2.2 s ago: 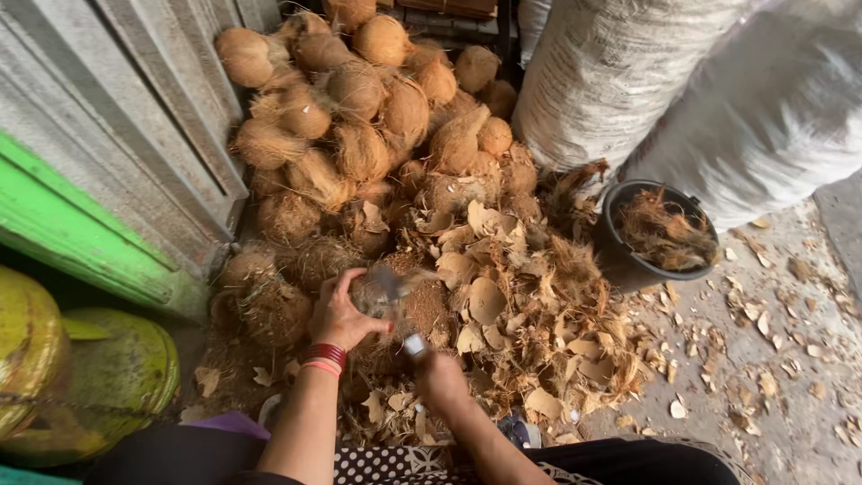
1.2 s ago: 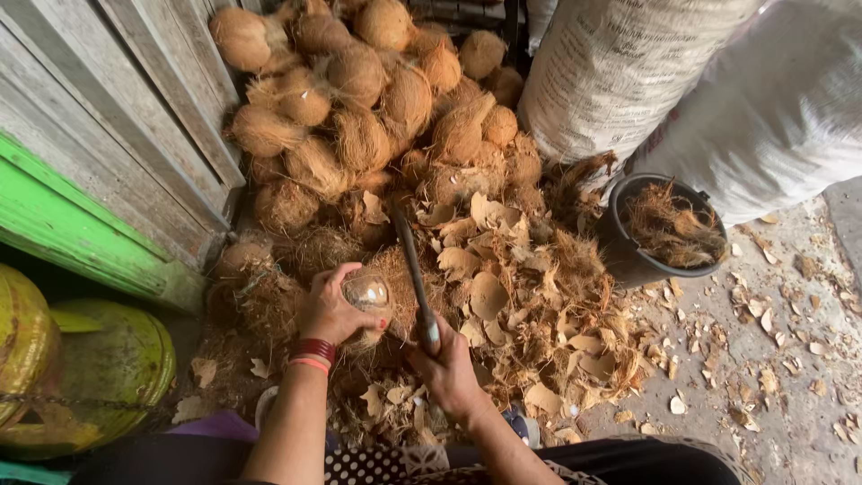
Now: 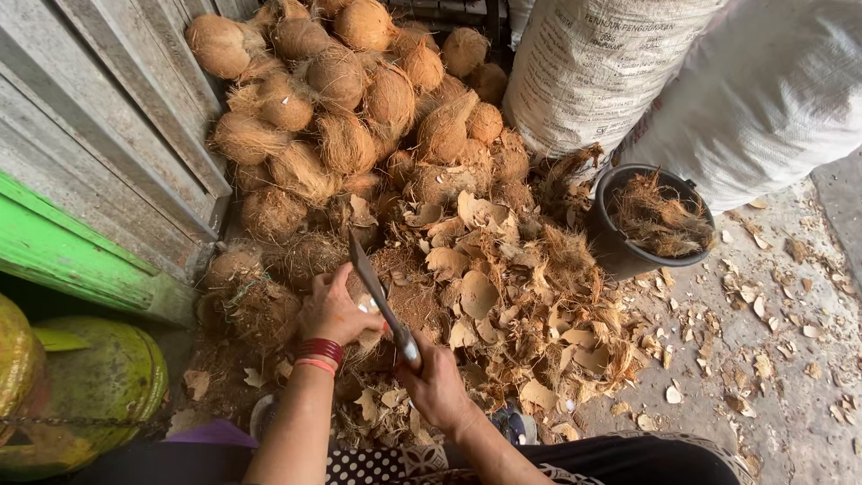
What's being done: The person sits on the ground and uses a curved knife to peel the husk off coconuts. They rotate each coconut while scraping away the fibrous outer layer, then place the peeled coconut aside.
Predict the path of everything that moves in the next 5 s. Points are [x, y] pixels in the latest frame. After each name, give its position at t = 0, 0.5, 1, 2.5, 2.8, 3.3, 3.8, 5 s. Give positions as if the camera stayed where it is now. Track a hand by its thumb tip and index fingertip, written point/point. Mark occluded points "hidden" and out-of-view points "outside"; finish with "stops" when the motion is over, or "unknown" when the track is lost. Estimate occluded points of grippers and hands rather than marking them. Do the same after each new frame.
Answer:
curved knife: [391, 318] [391, 322] [431, 318] [395, 304] [427, 293] [397, 299] [396, 302] [415, 323]
left hand: [386, 333]/[350, 266] [382, 335]/[348, 273] [372, 337]/[346, 274] [371, 330]/[335, 268] [373, 330]/[332, 267] [368, 325]/[334, 270] [366, 330]/[338, 269] [368, 333]/[332, 270]
right hand: [410, 369]/[405, 369] [404, 374]/[392, 369] [424, 364]/[420, 365] [400, 358]/[395, 355] [417, 355]/[421, 345] [400, 364]/[404, 354] [396, 362]/[404, 359] [396, 370]/[401, 360]

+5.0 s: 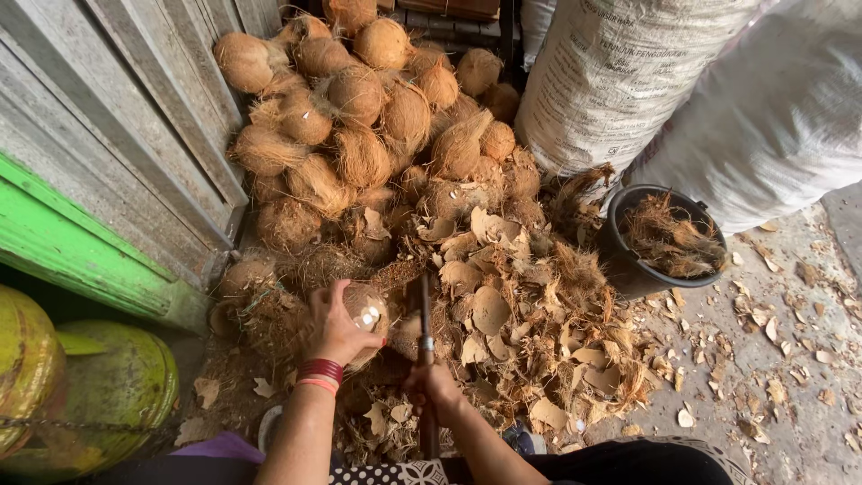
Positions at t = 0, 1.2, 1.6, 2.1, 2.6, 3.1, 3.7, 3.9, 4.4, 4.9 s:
curved knife: [426, 334] [403, 327] [391, 324] [397, 307] [404, 308] [426, 335] [410, 335] [401, 337] [409, 341] [409, 335]
left hand: [379, 342]/[346, 279] [394, 339]/[363, 279] [384, 343]/[362, 276] [380, 342]/[354, 272] [377, 343]/[355, 276] [375, 353]/[358, 280] [371, 362]/[365, 289] [380, 356]/[355, 290] [374, 349]/[357, 289] [382, 336]/[332, 293]
right hand: [406, 380]/[411, 371] [417, 382]/[408, 353] [419, 383]/[405, 365] [416, 371]/[412, 364] [412, 376]/[411, 363] [432, 363]/[426, 367] [405, 386]/[404, 381] [408, 385]/[401, 378] [415, 378]/[406, 380] [418, 383]/[412, 382]

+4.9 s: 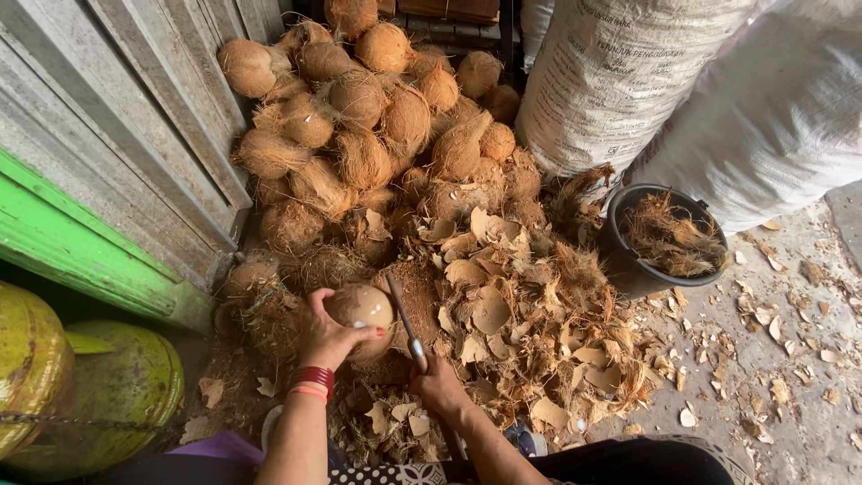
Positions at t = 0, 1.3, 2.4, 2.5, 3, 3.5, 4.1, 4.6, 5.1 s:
curved knife: [409, 333] [422, 337] [417, 331] [407, 331] [432, 336] [422, 340] [440, 331] [423, 292] [417, 337]
left hand: [382, 334]/[333, 291] [374, 321]/[321, 293] [392, 351]/[380, 287] [389, 348]/[369, 289] [388, 341]/[363, 285] [392, 333]/[353, 284] [385, 345]/[371, 279] [377, 343]/[341, 288] [381, 334]/[342, 289]
right hand: [418, 380]/[413, 380] [422, 380]/[420, 384] [410, 386]/[409, 384] [411, 385]/[409, 382] [421, 387]/[422, 382] [429, 380]/[422, 378] [433, 378]/[433, 370] [421, 360]/[421, 347] [419, 385]/[418, 381]

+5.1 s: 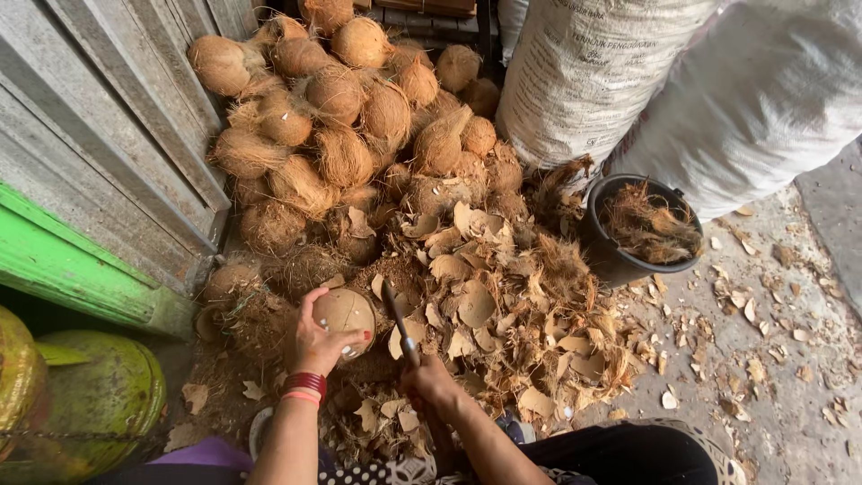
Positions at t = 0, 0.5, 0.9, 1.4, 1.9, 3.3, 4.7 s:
curved knife: [404, 335] [410, 336] [433, 307] [404, 333] [411, 333] [417, 328] [420, 329]
left hand: [367, 334]/[326, 290] [378, 354]/[354, 295] [380, 343]/[347, 289] [366, 341]/[335, 291] [373, 345]/[346, 287] [369, 338]/[329, 279] [375, 353]/[333, 280]
right hand: [407, 384]/[406, 380] [400, 390]/[401, 382] [411, 364]/[415, 365] [417, 378]/[408, 379] [409, 386]/[409, 385] [417, 379]/[416, 377] [421, 375]/[420, 374]

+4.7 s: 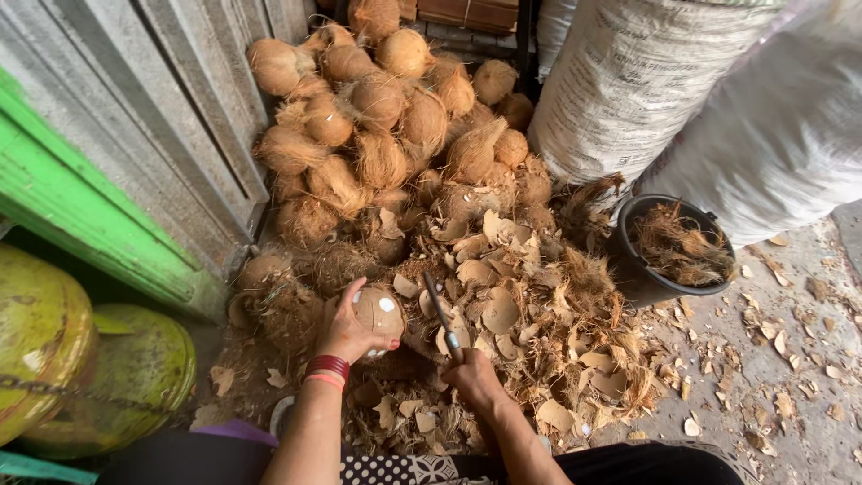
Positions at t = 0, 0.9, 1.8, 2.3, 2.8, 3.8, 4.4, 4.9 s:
partly shelled coconut: [372, 319] [379, 310] [354, 340] [333, 327] [333, 330] [380, 313] [395, 313] [398, 307]
curved knife: [446, 327] [417, 326] [418, 342] [432, 331] [424, 322] [434, 327] [440, 337] [466, 308]
left hand: [402, 346]/[366, 273] [401, 328]/[363, 280] [376, 337]/[339, 290] [351, 321]/[304, 319] [349, 324]/[296, 324] [415, 333]/[371, 287] [417, 350]/[408, 286] [414, 347]/[409, 283]
right hand: [443, 373]/[443, 371] [429, 372]/[421, 369] [418, 384]/[417, 381] [439, 362]/[434, 370] [423, 369]/[422, 367] [432, 385]/[435, 375] [435, 378]/[437, 368] [440, 370]/[445, 367]

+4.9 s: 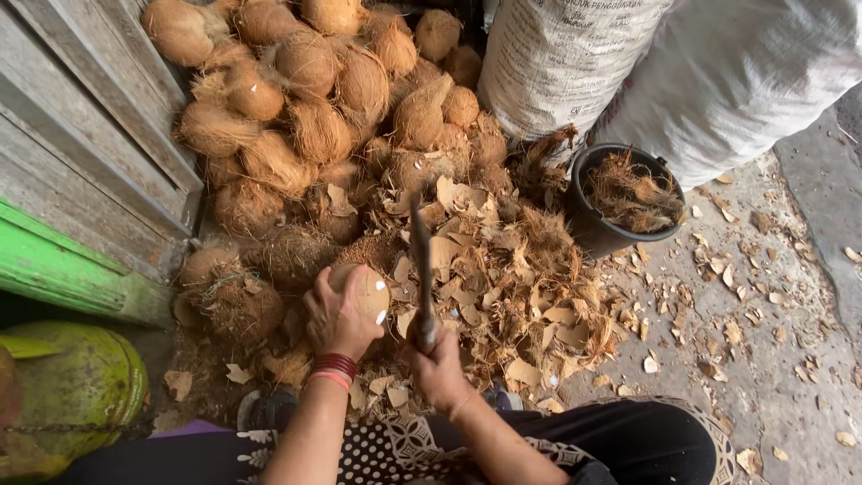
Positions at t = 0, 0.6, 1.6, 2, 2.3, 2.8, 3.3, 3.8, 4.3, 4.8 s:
partly shelled coconut: [356, 296] [330, 313] [346, 305] [343, 306] [345, 319] [337, 311] [330, 310] [328, 309] [348, 315] [338, 313]
curved knife: [424, 290] [385, 331] [420, 315] [397, 300] [394, 322] [390, 317] [378, 325] [376, 327] [379, 308] [430, 291]
left hand: [376, 335]/[364, 271] [355, 338]/[312, 283] [361, 343]/[339, 278] [366, 335]/[330, 277] [349, 306]/[333, 279] [360, 333]/[330, 274] [359, 328]/[314, 282] [350, 328]/[303, 287] [367, 350]/[351, 286] [361, 334]/[331, 272]
right hand: [403, 356]/[408, 352] [394, 378]/[391, 372] [406, 354]/[406, 356] [387, 357]/[388, 351] [395, 368]/[397, 367] [399, 366]/[395, 360] [374, 379]/[376, 370] [382, 378]/[377, 373] [394, 371]/[394, 366] [421, 348]/[429, 345]

